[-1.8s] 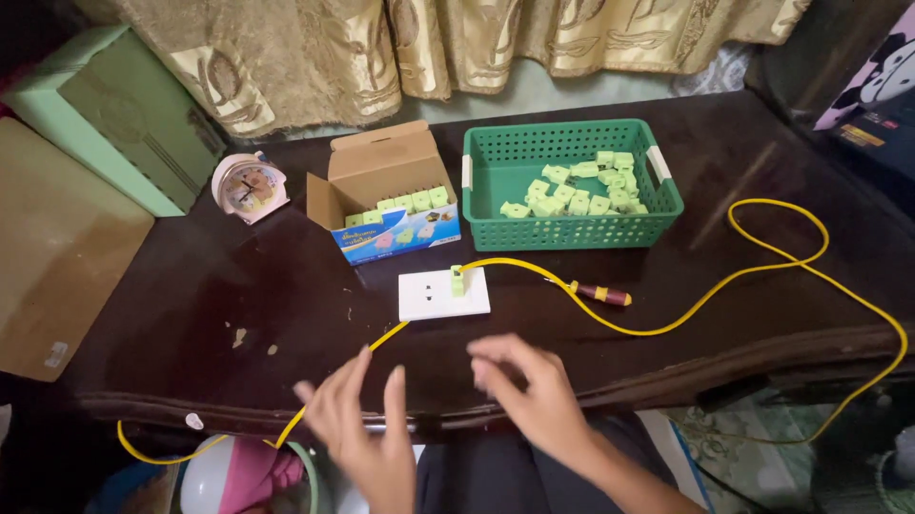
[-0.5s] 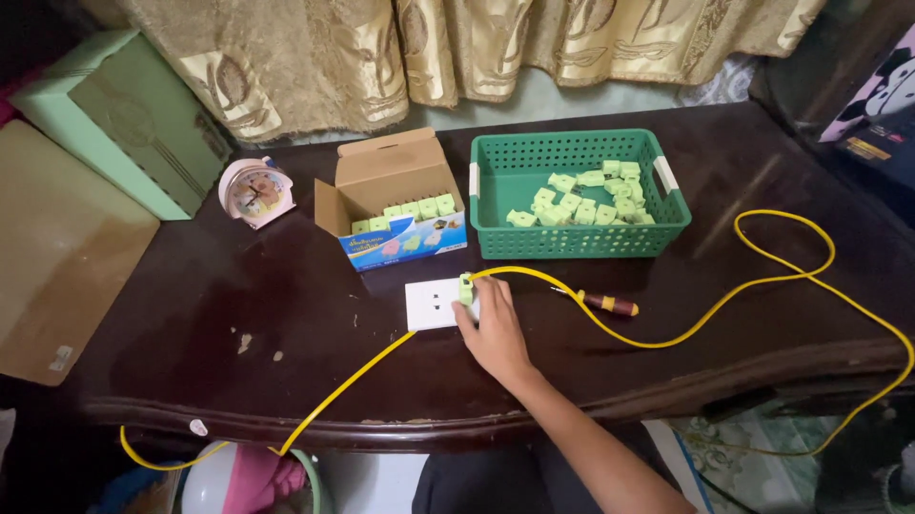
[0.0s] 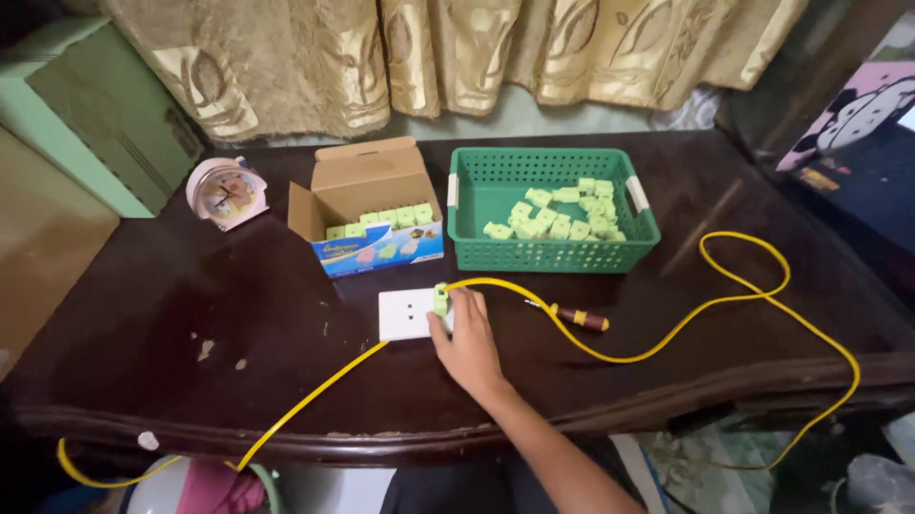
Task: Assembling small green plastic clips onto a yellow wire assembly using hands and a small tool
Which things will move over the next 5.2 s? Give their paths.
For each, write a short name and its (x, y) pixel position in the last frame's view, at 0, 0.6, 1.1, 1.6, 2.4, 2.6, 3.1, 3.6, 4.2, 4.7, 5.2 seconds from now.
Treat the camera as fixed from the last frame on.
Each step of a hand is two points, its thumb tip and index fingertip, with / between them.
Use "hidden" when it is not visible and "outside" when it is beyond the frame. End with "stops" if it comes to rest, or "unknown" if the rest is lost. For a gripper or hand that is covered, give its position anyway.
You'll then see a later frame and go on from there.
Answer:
green plastic plug housing: (440, 300) (441, 300) (439, 299) (441, 299) (499, 308) (525, 311) (532, 322) (532, 325) (531, 326) stops
maroon and yellow screwdriver: (572, 316) (572, 316) (572, 316) (572, 316) (572, 316) (569, 317) (596, 312) (570, 295) (549, 295) (540, 300) (533, 299)
yellow electrical cable: (715, 300) (715, 300) (715, 300) (720, 303) (741, 338) (760, 343) (796, 332) (804, 338) stops
right hand: (433, 315)/(446, 294) (432, 317)/(445, 297) (431, 312)/(442, 295) (435, 312)/(447, 294) (514, 309)/(512, 301) (571, 302)/(567, 293) (604, 317)/(600, 309) (582, 281)/(576, 276) (552, 287)/(546, 265) (535, 292)/(542, 275) (540, 283)/(525, 271)

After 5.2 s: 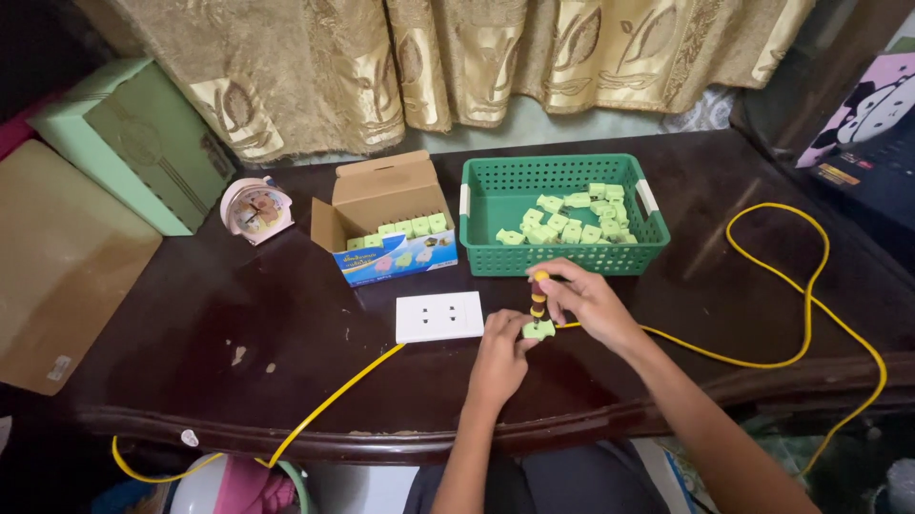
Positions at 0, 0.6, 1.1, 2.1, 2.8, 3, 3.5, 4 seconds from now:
right hand: (546, 282)/(532, 271) (530, 284)/(533, 268) (542, 272)/(520, 256) (537, 281)/(533, 275) (550, 276)/(531, 265) (542, 285)/(547, 274) (540, 292)/(543, 276) (541, 287)/(542, 280)

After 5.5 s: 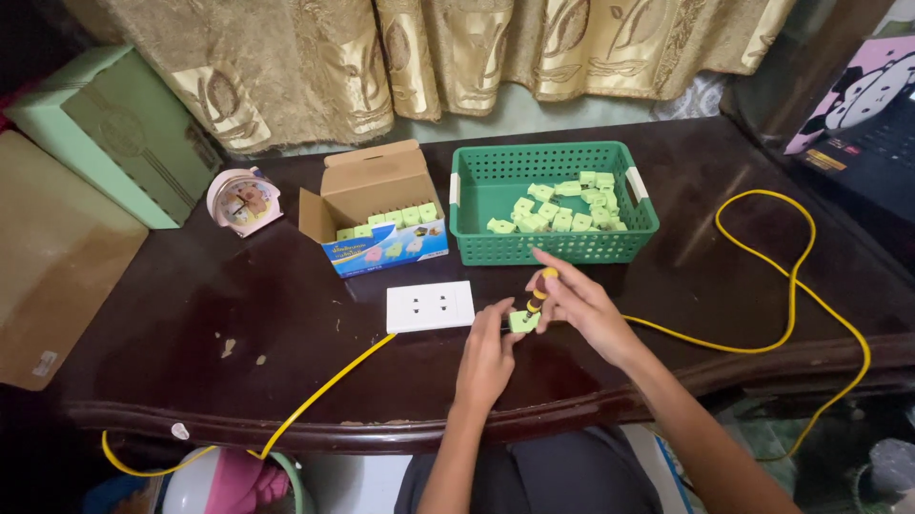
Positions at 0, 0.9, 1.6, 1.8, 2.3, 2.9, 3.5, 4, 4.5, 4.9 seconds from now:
green plastic plug housing: (523, 321) (524, 319) (525, 320) (524, 319) (525, 319) (528, 337) stops
maroon and yellow screwdriver: (540, 291) (550, 291) (549, 291) (551, 291) (551, 291) (562, 282) (548, 289) (556, 290) (580, 285) (577, 293)
left hand: (521, 333)/(513, 301) (520, 332)/(511, 301) (521, 332)/(511, 301) (521, 332)/(512, 301) (521, 331)/(512, 301) (522, 346)/(511, 308) (548, 352)/(513, 313) (554, 351)/(519, 315) (541, 359)/(517, 321) (535, 353)/(520, 333)
right hand: (547, 285)/(533, 259) (555, 275)/(545, 269) (555, 274)/(544, 270) (556, 272)/(545, 269) (554, 273)/(543, 270) (570, 259)/(558, 258) (556, 269)/(546, 268) (571, 273)/(561, 272) (596, 297)/(601, 286) (583, 314)/(590, 295)

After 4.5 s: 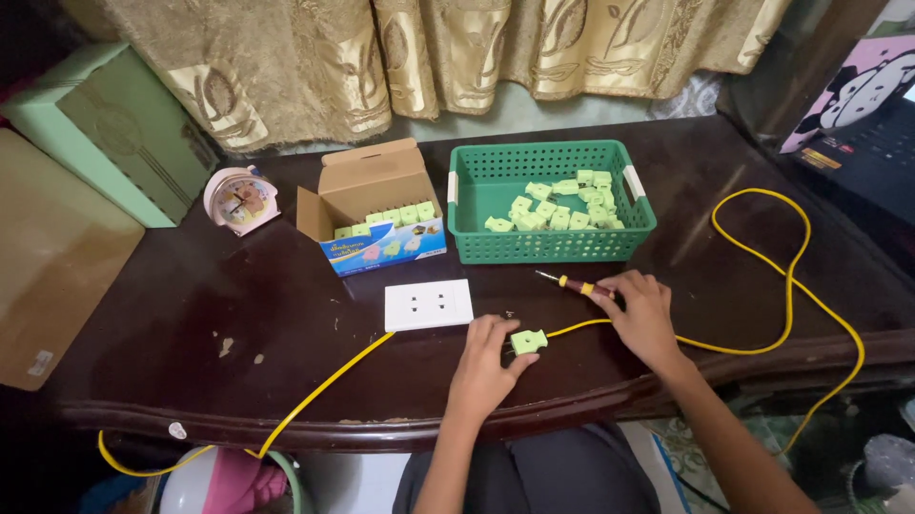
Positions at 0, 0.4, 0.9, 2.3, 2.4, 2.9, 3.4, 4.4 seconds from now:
small brass plug pin: hidden hidden hidden (507, 324) (507, 324) (507, 324) (503, 325) (480, 312)
left hand: (538, 359)/(514, 321) (533, 353)/(517, 333) (518, 333)/(521, 326) (502, 331)/(505, 323) (500, 331)/(503, 323) (494, 331)/(498, 329) (495, 332)/(498, 332) (477, 328)/(477, 323)
right hand: (593, 297)/(598, 286) (580, 314)/(587, 295) (551, 338)/(551, 335) (553, 321)/(553, 316) (553, 320)/(552, 316) (550, 320)/(551, 320) (545, 323)/(544, 324) (574, 295)/(572, 287)

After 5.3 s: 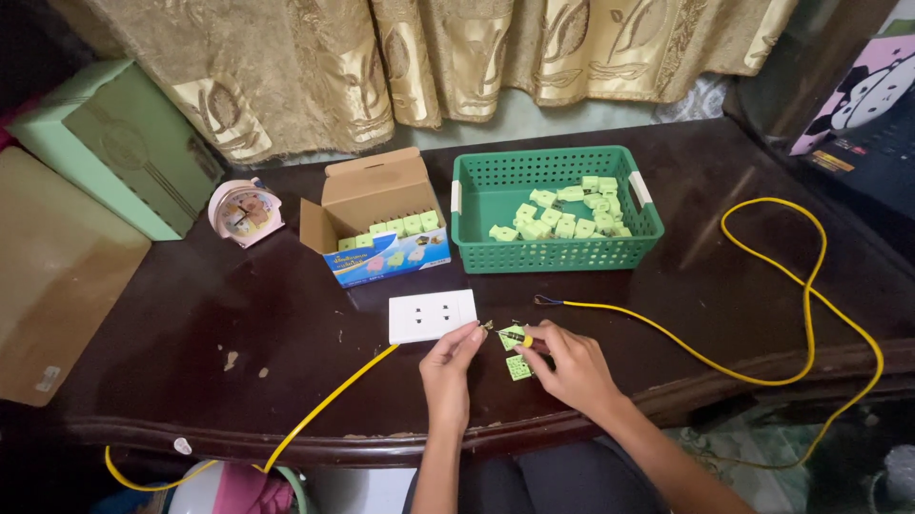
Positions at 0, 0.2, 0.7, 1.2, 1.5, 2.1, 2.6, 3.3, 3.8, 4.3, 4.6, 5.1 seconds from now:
left hand: (481, 334)/(477, 323) (485, 337)/(483, 326) (492, 341)/(491, 332) (493, 342)/(492, 333) (491, 340)/(490, 332) (492, 340)/(493, 331) stops
right hand: (520, 351)/(527, 333) (522, 349)/(530, 332) (524, 339)/(520, 318) (522, 348)/(534, 335) (520, 345)/(529, 334) (524, 343)/(520, 320) (524, 347)/(537, 337) (528, 338)/(523, 321) (524, 348)/(535, 332) (524, 337)/(520, 314) (522, 340)/(517, 310) (520, 343)/(533, 332)

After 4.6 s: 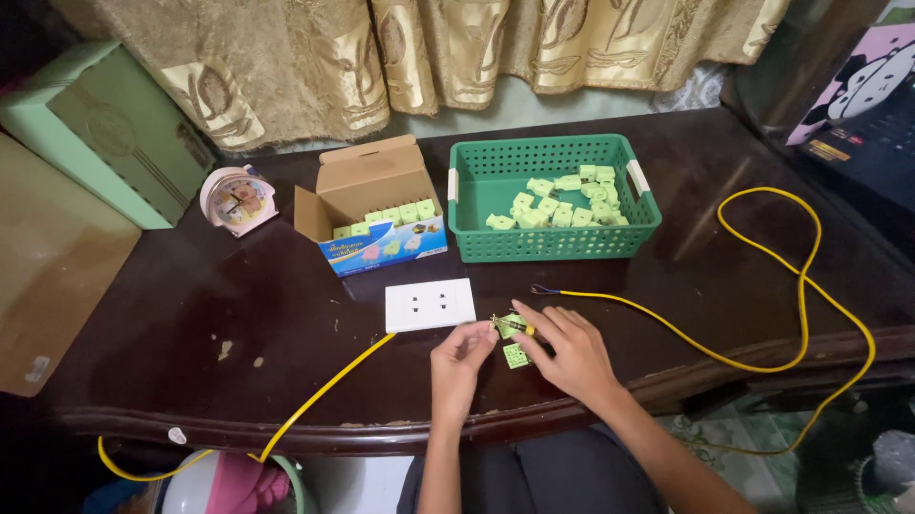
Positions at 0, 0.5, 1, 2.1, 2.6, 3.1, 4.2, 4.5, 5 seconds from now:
green plastic plug housing: (518, 356) (518, 356) (518, 356) (518, 356) (518, 356) (518, 356) (526, 350) (533, 350) (531, 340)
maroon and yellow screwdriver: (529, 330) (531, 327) (529, 330) (533, 335) (538, 338) (550, 329) (552, 319) stops
left hand: (494, 334)/(494, 326) (496, 335)/(496, 327) (498, 337)/(499, 328) (499, 337)/(499, 329) (496, 335)/(500, 330) (494, 339)/(494, 329) (527, 360)/(520, 351) (538, 363)/(530, 360) (528, 352)/(527, 364)
right hand: (521, 332)/(515, 302) (518, 334)/(532, 324) (529, 327)/(524, 309) (518, 344)/(534, 326) (523, 345)/(535, 334) (534, 329)/(546, 327) (537, 321)/(549, 316) stops

